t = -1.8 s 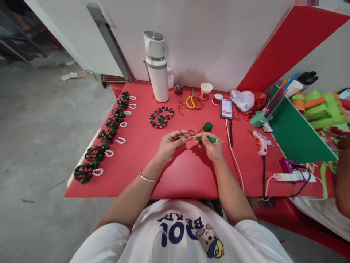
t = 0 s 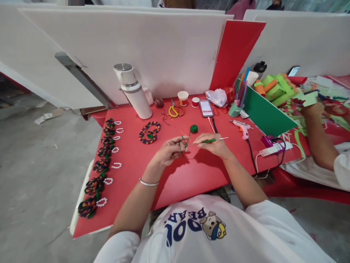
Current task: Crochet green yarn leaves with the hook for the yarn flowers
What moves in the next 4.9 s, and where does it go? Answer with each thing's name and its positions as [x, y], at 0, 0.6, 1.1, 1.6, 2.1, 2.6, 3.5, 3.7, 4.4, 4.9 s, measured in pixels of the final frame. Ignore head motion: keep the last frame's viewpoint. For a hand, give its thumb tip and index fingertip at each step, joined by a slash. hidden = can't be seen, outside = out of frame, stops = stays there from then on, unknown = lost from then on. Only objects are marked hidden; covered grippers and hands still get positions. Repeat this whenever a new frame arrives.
green-handled crochet hook: [209, 140] [211, 145] [210, 151] [220, 142] [207, 151] [221, 141] [215, 145] [220, 143] [212, 146] [211, 148]
green yarn crochet leaf piece: [185, 145] [193, 139] [196, 139] [193, 142] [195, 139] [193, 144] [195, 141] stops
left hand: [186, 149]/[189, 138] [198, 144]/[198, 133] [199, 140]/[198, 131] [195, 145]/[196, 136] [199, 141]/[196, 130] [193, 148]/[197, 138] [198, 146]/[199, 131] [196, 148]/[199, 133] [200, 148]/[200, 134] [200, 144]/[198, 134]
right hand: [197, 146]/[195, 143] [201, 143]/[198, 142] [200, 144]/[197, 141] [208, 144]/[206, 142] [198, 144]/[195, 141] [208, 144]/[206, 142] [203, 142]/[200, 140] [207, 142]/[204, 141] [202, 144]/[199, 141] [200, 145]/[196, 142]

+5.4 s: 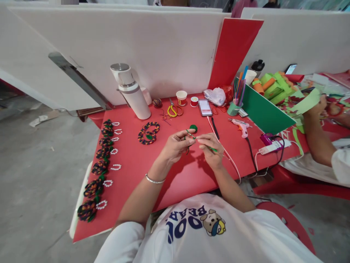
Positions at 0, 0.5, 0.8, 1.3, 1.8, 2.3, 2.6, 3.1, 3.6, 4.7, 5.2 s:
green-handled crochet hook: [210, 148] [220, 141] [209, 147] [218, 143] [216, 139] [214, 140] [213, 141] [211, 146] [208, 152] [212, 153] [220, 143]
green yarn crochet leaf piece: [194, 138] [195, 145] [195, 139] [193, 141] [195, 144] [194, 141] [192, 140] [193, 139] [195, 141] [192, 143] [193, 147]
left hand: [197, 141]/[195, 132] [196, 146]/[197, 137] [200, 141]/[195, 128] [196, 145]/[197, 132] [195, 147]/[197, 137] [199, 146]/[198, 134] [199, 144]/[196, 134] [198, 139]/[191, 125] [200, 140]/[190, 124] [196, 145]/[196, 132] [196, 148]/[198, 136]
right hand: [199, 145]/[196, 142] [211, 143]/[207, 143] [199, 143]/[196, 140] [205, 143]/[202, 141] [212, 137]/[207, 140] [210, 137]/[205, 139] [209, 137]/[205, 140] [204, 141]/[200, 140] [201, 146]/[198, 142] [200, 153]/[197, 148] [210, 145]/[204, 145]

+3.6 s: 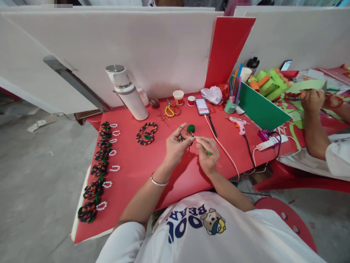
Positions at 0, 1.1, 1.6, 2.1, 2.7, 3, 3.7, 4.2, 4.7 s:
green-handled crochet hook: [205, 149] [209, 150] [217, 140] [202, 150] [218, 144] [209, 143] [201, 150] [216, 145] [206, 149]
left hand: [197, 137]/[187, 123] [193, 143]/[193, 130] [193, 146]/[195, 134] [196, 140]/[193, 128] [190, 147]/[194, 136] [195, 147]/[196, 133] [195, 139]/[193, 128] [190, 143]/[192, 133] [196, 140]/[192, 126]
right hand: [198, 144]/[195, 140] [197, 150]/[194, 146] [206, 142]/[201, 143] [194, 145]/[191, 141] [205, 146]/[202, 144] [204, 143]/[197, 141] [193, 146]/[191, 142] [202, 146]/[199, 143] [194, 144]/[192, 141]

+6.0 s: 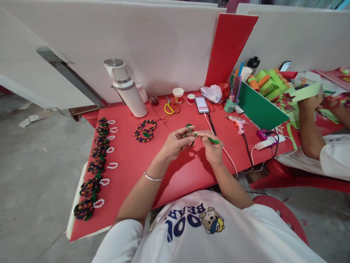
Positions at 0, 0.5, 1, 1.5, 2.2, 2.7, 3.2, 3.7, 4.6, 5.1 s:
green-handled crochet hook: [211, 140] [208, 140] [209, 139] [206, 138] [207, 135] [202, 141] [199, 146] [207, 141] [207, 138] [203, 141]
green yarn crochet leaf piece: [194, 137] [192, 140] [191, 140] [188, 141] [185, 140] [184, 136] [184, 139] stops
left hand: [196, 138]/[195, 128] [197, 141]/[195, 130] [193, 143]/[192, 131] [188, 143]/[187, 133] [184, 142]/[186, 132] [185, 139]/[184, 129] [186, 139]/[185, 128] [183, 143]/[186, 132] [187, 141]/[187, 132] [188, 144]/[189, 132]
right hand: [202, 137]/[198, 135] [198, 139]/[196, 136] [198, 137]/[197, 137] [197, 137]/[194, 137] [196, 136]/[193, 136] [192, 140]/[187, 138] [190, 144]/[186, 142] [195, 143]/[191, 142] [200, 137]/[194, 139] [194, 142]/[189, 139]

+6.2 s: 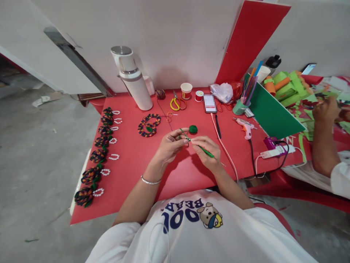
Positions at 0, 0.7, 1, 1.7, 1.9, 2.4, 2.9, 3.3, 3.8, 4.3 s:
green-handled crochet hook: [206, 150] [212, 149] [214, 149] [217, 150] [215, 148] [210, 147] [209, 143] [212, 140] stops
green yarn crochet leaf piece: [188, 140] [188, 144] [187, 146] [188, 148] [189, 147] [192, 140] [192, 139] [191, 140] [193, 140] [193, 144]
left hand: [190, 142]/[188, 130] [190, 147]/[193, 135] [189, 148]/[193, 137] [189, 151]/[195, 142] [191, 150]/[195, 139] [193, 141]/[192, 132] [192, 141]/[191, 132] [190, 141]/[190, 133] [193, 143]/[192, 132] [191, 145]/[192, 136]
right hand: [195, 146]/[191, 144] [200, 151]/[196, 147] [201, 154]/[196, 150] [203, 155]/[198, 153] [201, 153]/[197, 150] [199, 145]/[195, 144] [202, 142]/[195, 139] [205, 139]/[198, 140] [205, 139]/[198, 140] [206, 141]/[201, 145]

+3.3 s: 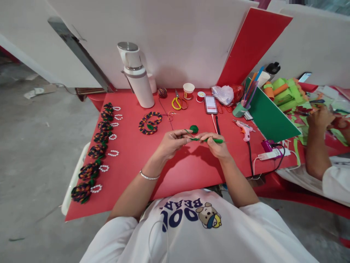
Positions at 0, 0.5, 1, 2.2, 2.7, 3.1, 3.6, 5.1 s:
green-handled crochet hook: [214, 140] [214, 140] [216, 141] [207, 152] [207, 150] [220, 144] [214, 146] [217, 147]
right hand: [208, 139]/[201, 140] [208, 139]/[201, 139] [209, 141]/[203, 144] [196, 146]/[192, 146] [197, 149]/[193, 144] [209, 143]/[203, 146] [206, 142]/[200, 142] [205, 148]/[200, 143]

